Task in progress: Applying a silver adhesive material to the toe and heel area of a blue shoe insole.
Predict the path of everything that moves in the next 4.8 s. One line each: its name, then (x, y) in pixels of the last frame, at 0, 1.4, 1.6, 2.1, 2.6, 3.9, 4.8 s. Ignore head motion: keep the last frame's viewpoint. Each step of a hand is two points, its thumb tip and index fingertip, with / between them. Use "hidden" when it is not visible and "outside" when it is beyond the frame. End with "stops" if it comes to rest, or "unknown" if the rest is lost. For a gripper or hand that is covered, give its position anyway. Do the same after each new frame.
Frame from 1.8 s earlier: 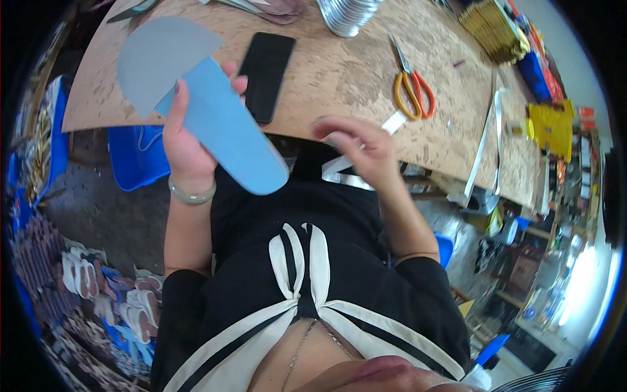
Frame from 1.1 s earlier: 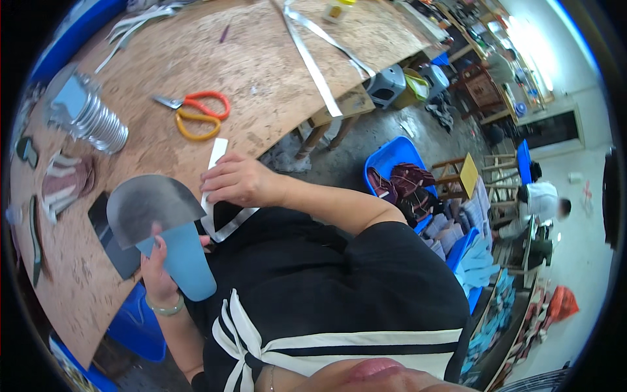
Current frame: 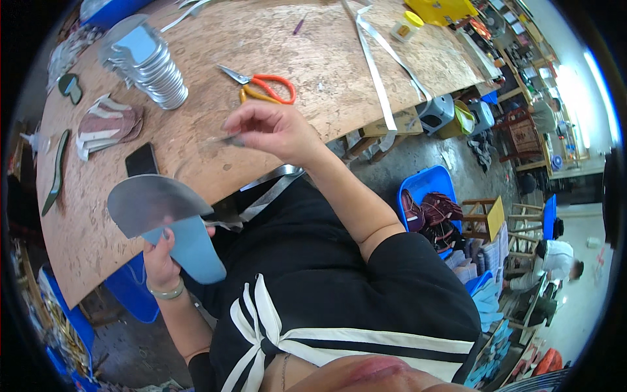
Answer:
blue insole with silver toe cover: (176, 228) (155, 222) (156, 222) (153, 232) (160, 240) (144, 253) (139, 247)
long silver strip: (230, 218) (210, 226) (214, 222) (198, 214) (219, 237) (260, 196) (185, 216)
left hand: (162, 230)/(172, 212) (146, 216)/(139, 201) (140, 222)/(134, 205) (156, 234)/(139, 216) (177, 241)/(154, 218) (134, 260)/(134, 217) (141, 253)/(144, 212)
right hand: (240, 143)/(228, 131) (176, 174)/(164, 171) (180, 178)/(172, 171) (177, 200)/(172, 197) (184, 215)/(177, 210) (186, 224)/(181, 228) (196, 229)/(196, 228)

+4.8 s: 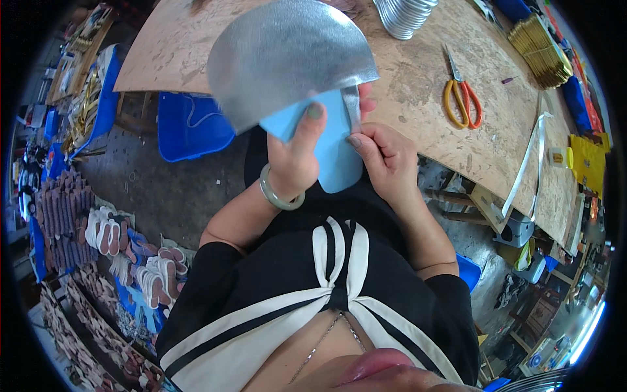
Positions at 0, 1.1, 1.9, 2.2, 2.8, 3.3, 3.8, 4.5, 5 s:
blue insole with silver toe cover: (309, 96) (280, 65) (263, 80) (242, 75) (259, 51) (227, 54) (265, 143) (344, 148) (328, 124)
long silver strip: (354, 118) (350, 101) (369, 133) (346, 123) (342, 107) (404, 132) (400, 148) (409, 143) (361, 104)
left hand: (317, 103)/(343, 77) (322, 84)/(331, 51) (319, 97)/(327, 78) (299, 86)/(298, 60) (320, 102)/(306, 80) (326, 129)/(323, 82) (337, 125)/(326, 116) (373, 129)/(375, 120) (307, 67)/(335, 55)
right hand: (354, 137)/(351, 135) (361, 101)/(354, 76) (344, 131)/(341, 119) (352, 123)/(344, 117) (345, 120)/(343, 118) (367, 95)/(376, 87) (350, 85)/(344, 79) (422, 94)/(429, 82) (368, 102)/(365, 88)

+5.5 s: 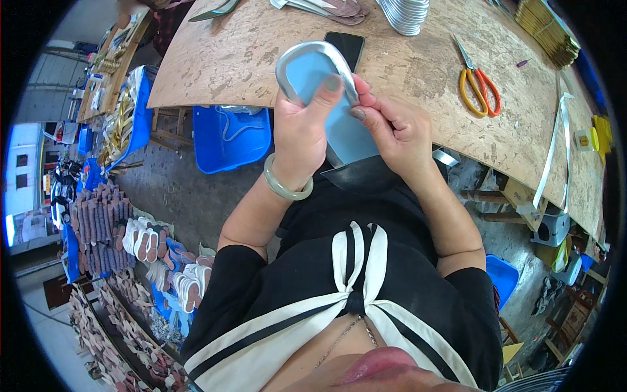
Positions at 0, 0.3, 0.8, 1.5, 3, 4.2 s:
blue insole with silver toe cover: (338, 122) (335, 122) (334, 105) (301, 123) (370, 155) (361, 47)
long silver strip: (358, 101) (359, 117) (388, 123) (379, 136) (420, 139) (469, 41)
left hand: (331, 78)/(349, 74) (337, 81)/(337, 74) (355, 116)/(359, 81) (322, 123)/(335, 105) (317, 153)/(337, 132) (363, 56)/(380, 52)
right hand: (357, 112)/(354, 102) (367, 121)/(363, 111) (360, 121)/(358, 114) (386, 148)/(385, 135) (427, 161)/(416, 136) (477, 106)/(479, 78)

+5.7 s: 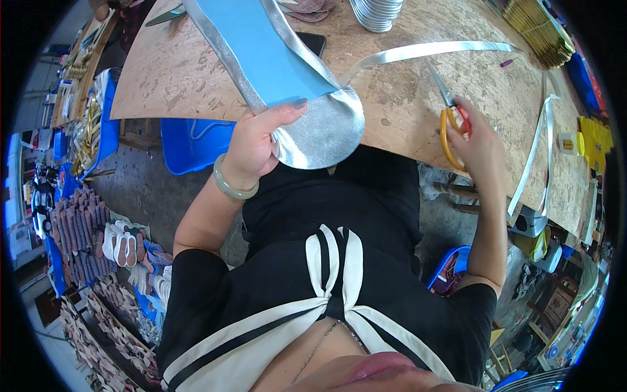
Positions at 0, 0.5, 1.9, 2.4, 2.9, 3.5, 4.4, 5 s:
blue insole with silver toe cover: (279, 78) (302, 89) (332, 109) (346, 119) (342, 116) (359, 116) (323, 147) (323, 135)
long silver strip: (426, 49) (436, 58) stops
scissors with orange and yellow handles: (451, 116) (468, 107) stops
left hand: (292, 110)/(308, 96) (329, 123)/(345, 104) (349, 157)/(357, 130) (351, 169)/(362, 146) (352, 157)/(360, 137) (337, 148)/(343, 144) (328, 92)/(362, 119) (315, 106)/(346, 102)
right hand: (441, 131)/(452, 107) (380, 121)/(379, 113) (363, 120)/(372, 136) (368, 126)/(375, 136) (374, 135)/(368, 139) (384, 146)/(376, 145) (394, 59)/(358, 50) (393, 44)/(347, 26)

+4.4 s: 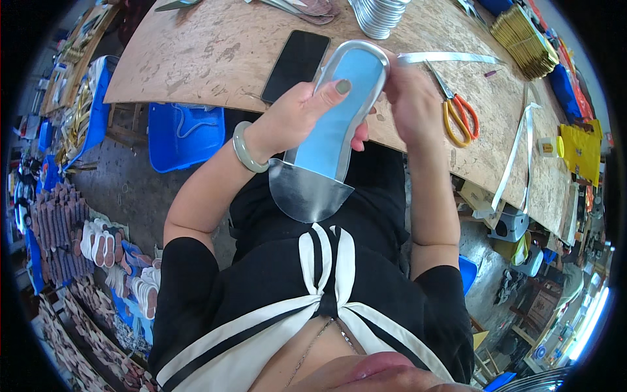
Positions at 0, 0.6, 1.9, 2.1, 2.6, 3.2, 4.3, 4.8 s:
blue insole with silver toe cover: (331, 132) (341, 113) (321, 71) (326, 72) (289, 82) (271, 77) outside outside
left hand: (347, 78)/(368, 109) (344, 82)/(358, 91) (277, 42)/(338, 42) (286, 69)/(355, 70) (258, 69)/(323, 60) (257, 74)/(311, 72) (247, 82)/(254, 69) (256, 82)/(262, 71)
right hand: (400, 59)/(367, 50) (410, 42)/(371, 25) (334, 129)/(320, 152) (349, 128)/(327, 146) (330, 145)/(317, 161) (319, 151)/(309, 144) outside outside

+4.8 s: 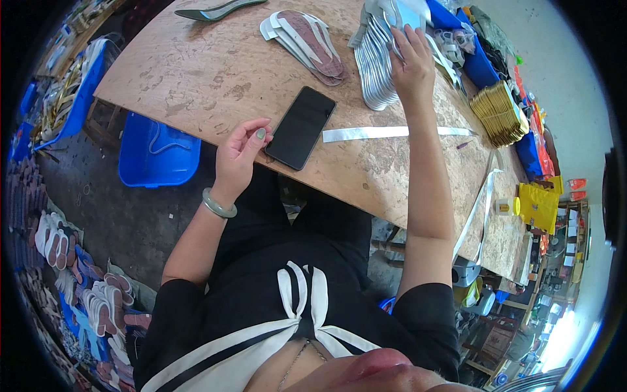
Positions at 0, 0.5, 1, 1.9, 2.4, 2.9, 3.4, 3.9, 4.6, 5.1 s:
blue insole with silver toe cover: (402, 14) (390, 23) (402, 14) (391, 21) (401, 42) (401, 42) (401, 42) (401, 42) (401, 42) hidden
long silver strip: (395, 131) (395, 131) (395, 131) (395, 131) (408, 131) (424, 133) (422, 131) (417, 135) (413, 147) (404, 143)
blue insole with silver toe cover: (308, 41) (308, 41) (308, 41) (308, 41) (308, 41) (304, 38) (307, 34) outside (319, 170) (324, 172)
left hand: (261, 131)/(267, 121) (268, 108)/(274, 96) (267, 100)/(274, 89) (268, 102)/(275, 93) (269, 99)/(276, 90) (324, 73)/(330, 47) (321, 67)/(327, 51) (182, 14)/outside (312, 139)/(322, 122) (327, 155)/(326, 135)
right hand: (392, 50)/(393, 31) (384, 49)/(399, 35) (416, 44)/(423, 29) (392, 57)/(397, 43) (347, 137)/(347, 124) (355, 124)/(359, 121) (334, 94)/(339, 93) (318, 108)/(312, 102) (346, 204)/(340, 199) (373, 175)/(372, 165)

